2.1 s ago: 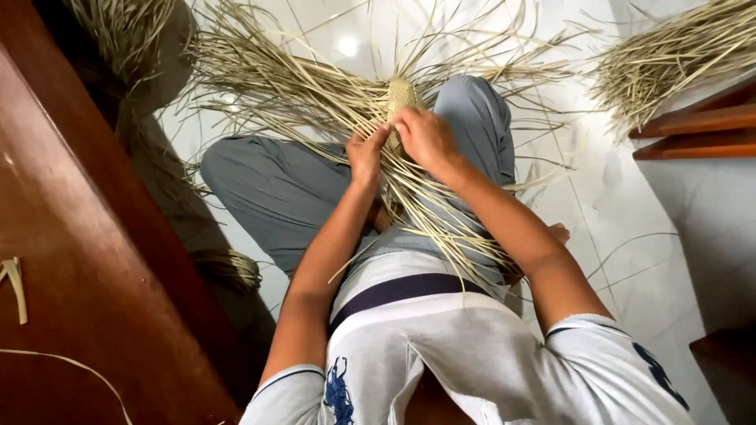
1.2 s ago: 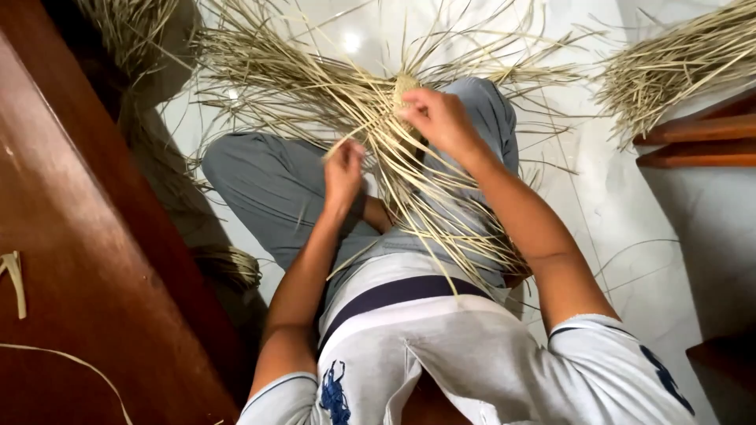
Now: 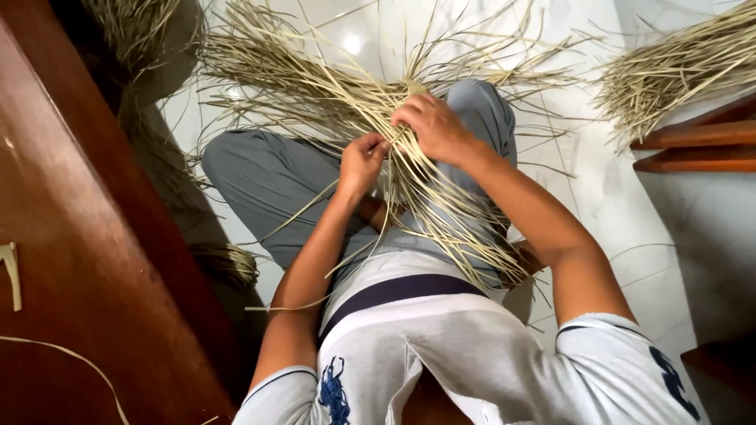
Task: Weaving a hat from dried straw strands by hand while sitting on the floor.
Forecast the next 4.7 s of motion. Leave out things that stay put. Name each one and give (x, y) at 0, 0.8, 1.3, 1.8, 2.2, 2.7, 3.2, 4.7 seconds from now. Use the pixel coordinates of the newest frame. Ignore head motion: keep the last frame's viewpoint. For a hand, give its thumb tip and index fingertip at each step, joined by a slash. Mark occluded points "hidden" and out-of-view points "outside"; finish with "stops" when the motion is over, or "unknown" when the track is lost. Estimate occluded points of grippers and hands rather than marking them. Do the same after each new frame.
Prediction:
left hand: (386, 147)/(389, 145) (391, 140)/(394, 141) (385, 140)/(388, 138) (387, 138)/(386, 136) (392, 139)/(391, 138) (394, 138)/(395, 137) (391, 139)/(390, 141) (401, 141)/(398, 142)
right hand: (401, 149)/(397, 124) (389, 137)/(395, 138) (388, 136)/(391, 131) (383, 130)/(388, 120) (387, 125)/(388, 123) (390, 125)/(392, 126) (396, 136)/(397, 140) (396, 133)/(403, 136)

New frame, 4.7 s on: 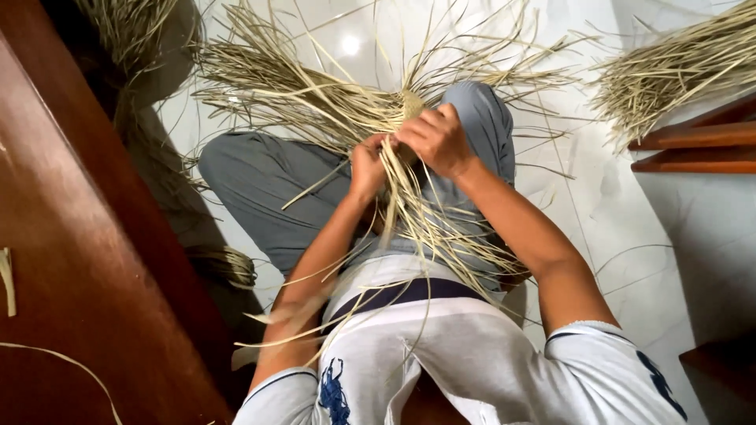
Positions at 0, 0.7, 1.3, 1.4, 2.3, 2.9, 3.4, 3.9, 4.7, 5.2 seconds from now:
partly woven straw hat with long loose strands: (400, 122) (400, 122) (400, 123) (398, 121) (385, 120) stops
left hand: (397, 142)/(395, 143) (401, 143)/(394, 137) (397, 147)/(396, 142) (386, 142)/(390, 140) (346, 108)/(346, 107) (337, 116)/(352, 122) (386, 132)/(376, 128) (382, 123)/(365, 116) (358, 133)/(344, 132) (360, 144)/(352, 135)
right hand: (393, 134)/(399, 136) (400, 139)/(401, 137) (402, 138)/(407, 134) (408, 154)/(411, 150) (434, 164)/(429, 165) (494, 114)/(519, 80) (393, 138)/(390, 135) (366, 157)/(371, 151) (397, 122)/(398, 146) (373, 142)/(377, 153)

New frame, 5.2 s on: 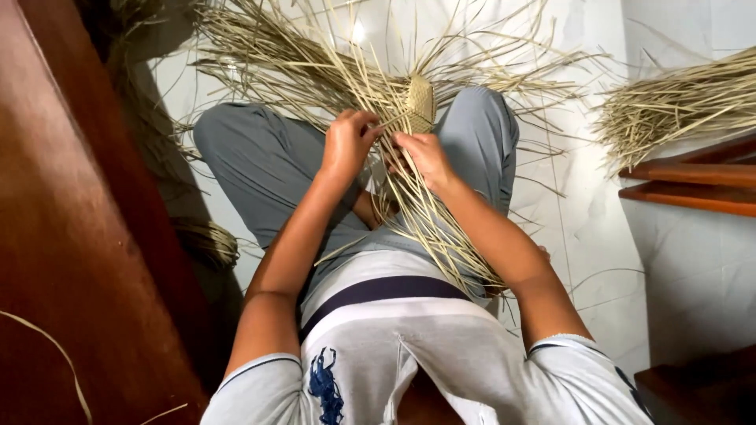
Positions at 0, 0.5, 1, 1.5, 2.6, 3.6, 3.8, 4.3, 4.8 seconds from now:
partly woven straw hat with long loose strands: (412, 112) (417, 112) (417, 112) (416, 116) (418, 117) (428, 116) stops
left hand: (381, 133)/(375, 122) (388, 146)/(389, 143) (385, 138)/(389, 138) (392, 144)/(395, 142) (393, 149)/(395, 144) (411, 145)/(407, 138) (403, 140)/(404, 140) (412, 139)/(410, 135) (415, 140)/(414, 137)
right hand: (393, 133)/(395, 145) (401, 138)/(401, 153) (434, 129)/(436, 119) (395, 137)/(397, 130) (387, 134)/(390, 134) (409, 137)/(409, 126) (413, 143)/(415, 142) (414, 134)/(420, 131) (414, 126)/(420, 122)

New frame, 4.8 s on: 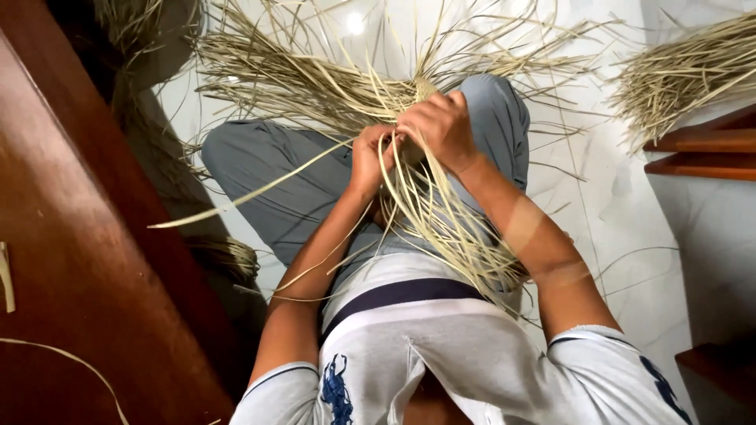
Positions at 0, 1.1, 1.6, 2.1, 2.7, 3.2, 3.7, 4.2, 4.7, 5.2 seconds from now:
partly woven straw hat with long loose strands: (413, 112) (410, 112) (409, 113) (408, 112) (405, 113) (403, 114) (402, 112) (404, 111) (397, 103) (393, 103)
left hand: (402, 138)/(401, 134) (398, 138)/(403, 128) (399, 134)/(403, 125) (402, 134)/(403, 130) (399, 132)/(400, 135) (405, 137)/(398, 129) (387, 135)/(384, 125) (376, 93)/(374, 94) (312, 77)/(324, 87) (397, 114)/(381, 110)
right hand: (397, 124)/(403, 120) (408, 131)/(409, 130) (405, 123)/(405, 126) (406, 133)/(409, 133) (405, 139)/(408, 141) (401, 122)/(404, 120) (415, 163)/(416, 150) (400, 186)/(392, 165) (599, 159)/(659, 116) (414, 132)/(410, 122)

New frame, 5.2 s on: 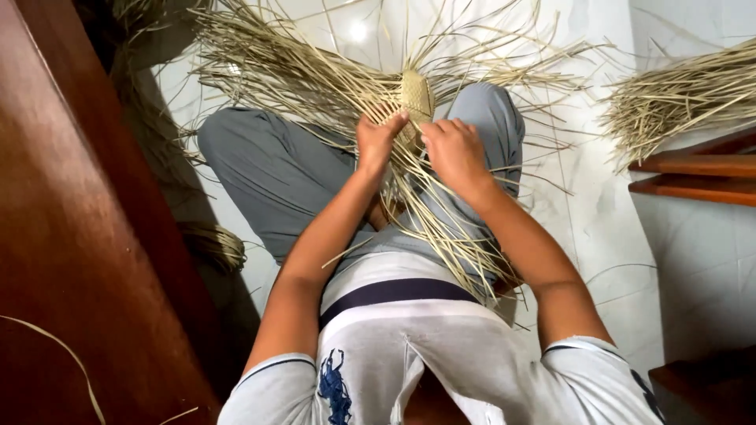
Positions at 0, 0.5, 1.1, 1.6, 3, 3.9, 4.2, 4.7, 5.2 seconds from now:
partly woven straw hat with long loose strands: (406, 106) (408, 105) (406, 115) (397, 117) (404, 117) (400, 117) (401, 114) (398, 114) (396, 122)
left hand: (410, 117)/(394, 112) (414, 123)/(401, 115) (409, 126)/(401, 114) (373, 109)/(363, 102) (366, 133)/(364, 137) (368, 135)/(369, 136) (375, 133)/(377, 134) (376, 136)/(378, 140) (378, 136)/(377, 143)
right hand: (424, 136)/(421, 126) (412, 115)/(407, 103) (417, 135)/(420, 127) (391, 119)/(394, 110) (395, 136)/(395, 135) (391, 146)/(389, 150) (415, 138)/(429, 138) (389, 138)/(385, 102) (380, 124)/(386, 118)

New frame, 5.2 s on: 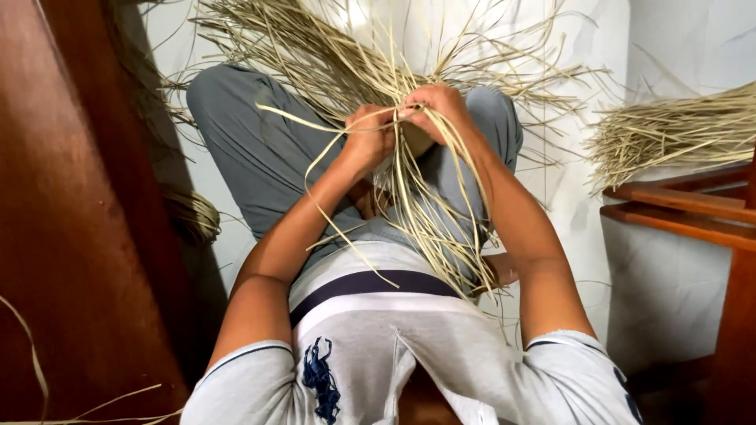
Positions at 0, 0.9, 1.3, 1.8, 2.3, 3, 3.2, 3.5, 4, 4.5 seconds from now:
partly woven straw hat with long loose strands: (417, 117) (433, 112) (441, 108) (439, 109) (441, 107) (435, 106) stops
left hand: (397, 128)/(394, 135) (403, 123)/(406, 122) (408, 128)/(410, 121) (412, 124)/(412, 119) (418, 123)/(419, 118) (419, 124)/(419, 120) (416, 121)/(415, 119) (422, 127)/(424, 128) (421, 124)/(418, 134) (417, 128)/(416, 125)
right hand: (401, 116)/(407, 111) (414, 128)/(413, 128) (406, 100)/(416, 96) (420, 123)/(421, 123) (428, 120)/(424, 122) (423, 113)/(426, 114) (419, 120)/(424, 118) (427, 118)/(432, 120) (432, 132)/(437, 137) (425, 124)/(432, 126)

